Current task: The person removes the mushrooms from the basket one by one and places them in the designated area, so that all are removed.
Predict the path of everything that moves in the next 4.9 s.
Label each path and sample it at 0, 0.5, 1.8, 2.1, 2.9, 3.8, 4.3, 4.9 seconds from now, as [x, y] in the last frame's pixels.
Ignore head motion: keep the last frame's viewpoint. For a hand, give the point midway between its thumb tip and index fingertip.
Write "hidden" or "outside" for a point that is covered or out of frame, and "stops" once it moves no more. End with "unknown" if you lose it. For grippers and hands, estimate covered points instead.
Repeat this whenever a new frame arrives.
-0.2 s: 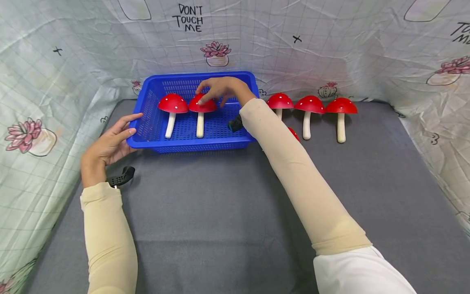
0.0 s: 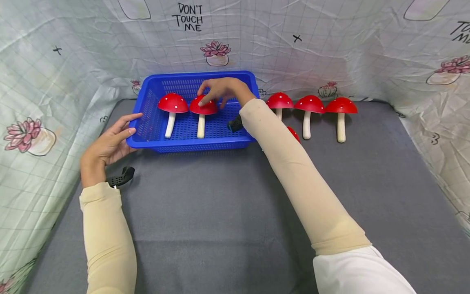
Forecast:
red-capped toy mushroom with white stem: [203, 110] [203, 111] [217, 89] [219, 89] [232, 85] [248, 88] [265, 92] [278, 98]
right hand: [198, 100] [199, 101] [207, 79] [211, 74] [222, 67] [237, 75] [256, 81] [270, 88]

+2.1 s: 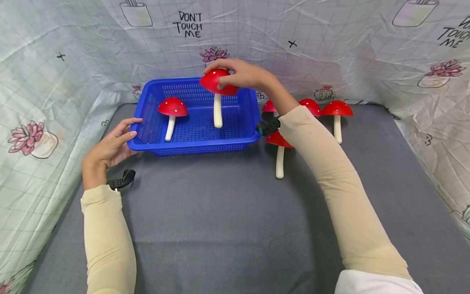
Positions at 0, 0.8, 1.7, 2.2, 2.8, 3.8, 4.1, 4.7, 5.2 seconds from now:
red-capped toy mushroom with white stem: [218, 92] [231, 88] [247, 91] [263, 95] [275, 100] [292, 109] [296, 111] [301, 117] [305, 120]
right hand: [211, 78] [221, 71] [235, 79] [254, 85] [268, 91] [281, 98] [286, 100] [293, 104] [297, 109]

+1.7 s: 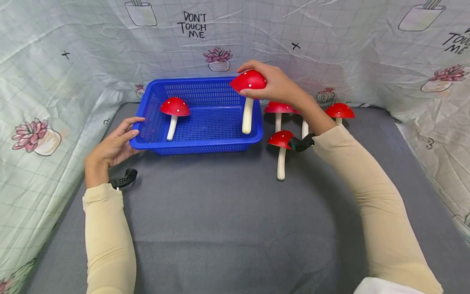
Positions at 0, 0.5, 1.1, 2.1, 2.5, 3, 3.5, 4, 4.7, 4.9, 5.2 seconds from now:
red-capped toy mushroom with white stem: [250, 92] [266, 97] [278, 102] [295, 111] [299, 114] [304, 119] [308, 123] [308, 129] [309, 137] stops
right hand: [239, 81] [257, 86] [271, 93] [284, 100] [289, 102] [296, 107] [300, 112] [301, 117] [301, 127] [301, 129] [301, 131]

